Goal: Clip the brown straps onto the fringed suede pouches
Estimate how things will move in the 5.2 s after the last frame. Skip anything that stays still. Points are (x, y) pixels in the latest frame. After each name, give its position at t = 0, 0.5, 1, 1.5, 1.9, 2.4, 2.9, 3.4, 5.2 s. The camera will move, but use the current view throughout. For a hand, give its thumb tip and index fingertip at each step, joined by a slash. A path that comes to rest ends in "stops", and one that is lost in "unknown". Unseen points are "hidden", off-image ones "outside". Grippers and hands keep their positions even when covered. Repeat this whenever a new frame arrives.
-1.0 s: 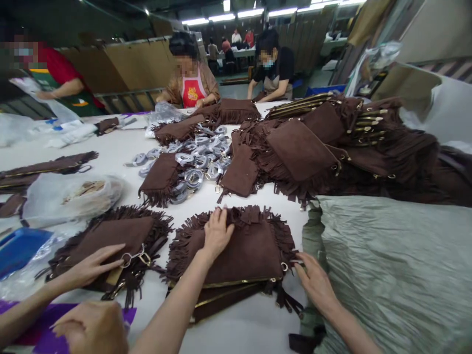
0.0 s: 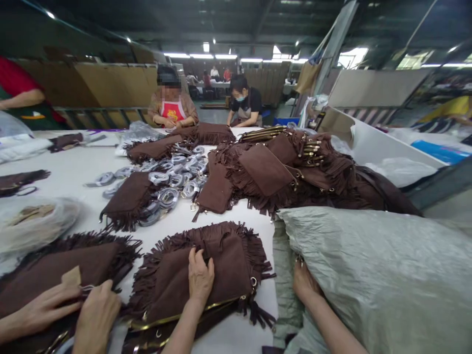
brown strap with gold clasp: (299, 261) (276, 268) (273, 284) (270, 310) (256, 326) (247, 324) (268, 296) (258, 271) (245, 272)
left hand: (208, 258)/(204, 250) (204, 259)/(202, 251) (200, 290)/(196, 276) (245, 306)/(251, 316) (251, 305)/(250, 323) (243, 299)/(248, 326) (248, 292)/(251, 283) (249, 276)/(252, 278) (124, 296)/(152, 273)
right hand: (302, 274)/(297, 260) (275, 299)/(270, 295) (280, 274)/(268, 273) (278, 307)/(264, 304) (262, 336)/(249, 308) (257, 333)/(245, 316) (272, 304)/(266, 303) (263, 275)/(259, 275) (246, 272)/(253, 272)

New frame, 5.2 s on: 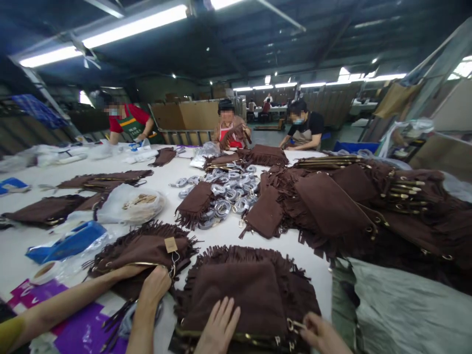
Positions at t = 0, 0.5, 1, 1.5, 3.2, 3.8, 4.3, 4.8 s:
stack of brown fringed suede pouches: (240, 298) (215, 257) (237, 301) (242, 300) (244, 302) (244, 302) (244, 302) (242, 297)
brown strap with gold clasp: (296, 326) (279, 300) (263, 275) stops
left hand: (186, 289)/(208, 278) (136, 273)/(146, 271) (265, 340)/(282, 327) (279, 318)/(285, 311) outside (303, 330)/outside (314, 347)/outside (301, 348)/outside

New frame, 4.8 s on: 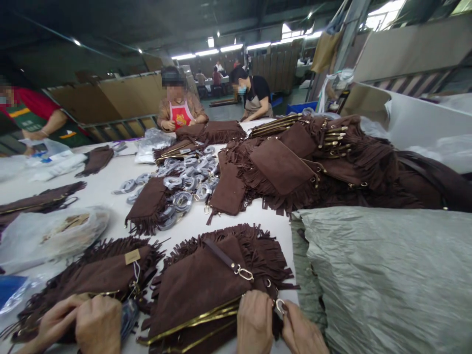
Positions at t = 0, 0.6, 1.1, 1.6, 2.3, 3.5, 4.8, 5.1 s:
brown strap with gold clasp: (280, 309) (274, 276) (272, 273) (290, 302) (209, 261) stops
brown strap with gold clasp: hidden hidden hidden hidden hidden (311, 262) (284, 308) (275, 305)
left hand: (267, 300)/(272, 306) (261, 281)/(263, 286) (259, 281)/(262, 286) (256, 307)/(259, 293) (251, 287)/(253, 281) (270, 291)/(273, 290) (267, 282)/(268, 293) (269, 285)/(271, 303)
right hand: (288, 317)/(279, 307) (276, 281)/(270, 277) (272, 279)/(265, 276) (267, 285)/(265, 281) (280, 292)/(278, 292) (310, 263)/(312, 269) (279, 311)/(271, 295) (277, 310)/(270, 293)

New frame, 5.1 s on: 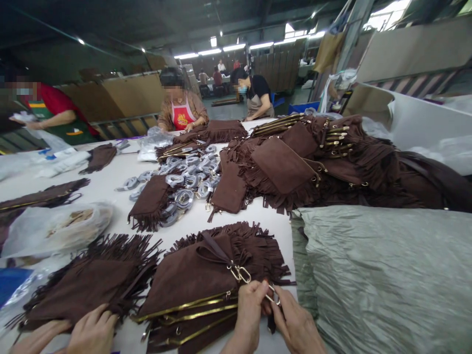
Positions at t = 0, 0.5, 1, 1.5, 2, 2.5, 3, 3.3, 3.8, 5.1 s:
stack of brown fringed suede pouches: (203, 278) (203, 275) (205, 274) (204, 275) (201, 275) (204, 277) (199, 276) (197, 274) (192, 273) (191, 271)
brown strap with gold clasp: (274, 298) (279, 297) (280, 280) (273, 278) (268, 283) (287, 306) (210, 248) (203, 245) stops
left hand: (269, 279)/(270, 297) (265, 289)/(271, 297) (269, 282)/(271, 288) (268, 281)/(270, 283) (263, 280)/(264, 284) (270, 332)/(278, 320) (248, 276)/(252, 278) (245, 276)/(249, 278) (242, 287)/(241, 281) (242, 284)/(241, 279)
right hand: (276, 304)/(269, 287) (283, 303)/(277, 295) (285, 286)/(280, 286) (278, 282)/(273, 282) (273, 287)/(268, 286) (251, 274)/(252, 272) (265, 270)/(265, 274) (258, 282)/(258, 285) (247, 283)/(249, 287) (241, 279)/(246, 283)

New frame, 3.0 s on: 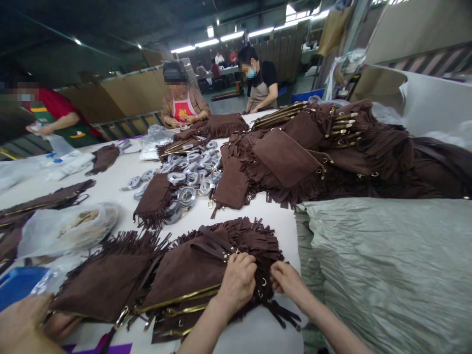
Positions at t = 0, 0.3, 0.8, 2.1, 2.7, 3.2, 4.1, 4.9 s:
stack of brown fringed suede pouches: (203, 272) (201, 270) (197, 269) (195, 268) (203, 269) (189, 269) (193, 271) (194, 271)
brown strap with gold clasp: hidden hidden hidden hidden hidden (311, 229) (278, 285) (287, 300)
left hand: (252, 272)/(256, 274) (249, 272)/(253, 273) (246, 283)/(246, 277) (246, 279)/(246, 275) (257, 293)/(259, 279) (260, 280)/(260, 284) (258, 284)/(260, 286) (257, 284)/(260, 284)
right hand: (269, 266)/(270, 270) (263, 278)/(262, 280) (252, 278)/(254, 282) (246, 275)/(250, 278) (254, 277)/(262, 285) (304, 235)/(303, 232) (275, 256)/(280, 258) (281, 277)/(287, 283)

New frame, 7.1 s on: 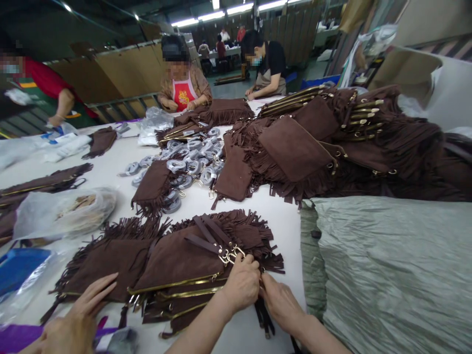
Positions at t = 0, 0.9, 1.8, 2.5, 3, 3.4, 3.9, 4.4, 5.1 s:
brown strap with gold clasp: (265, 285) (266, 286) (257, 270) (289, 302) (291, 303) (259, 279) (244, 252) (217, 239) (217, 239)
left hand: (260, 280)/(256, 283) (265, 284)/(260, 284) (252, 274)/(257, 275) (249, 274)/(250, 274) (252, 274)/(252, 273) (252, 275)/(253, 266) (269, 290)/(269, 278) (256, 281)/(258, 268) (258, 284)/(260, 268)
right hand: (265, 287)/(261, 288) (267, 290)/(267, 297) (263, 275)/(258, 273) (263, 276)/(256, 267) (262, 278)/(255, 269) (268, 285)/(262, 274) (256, 243)/(253, 250) unknown

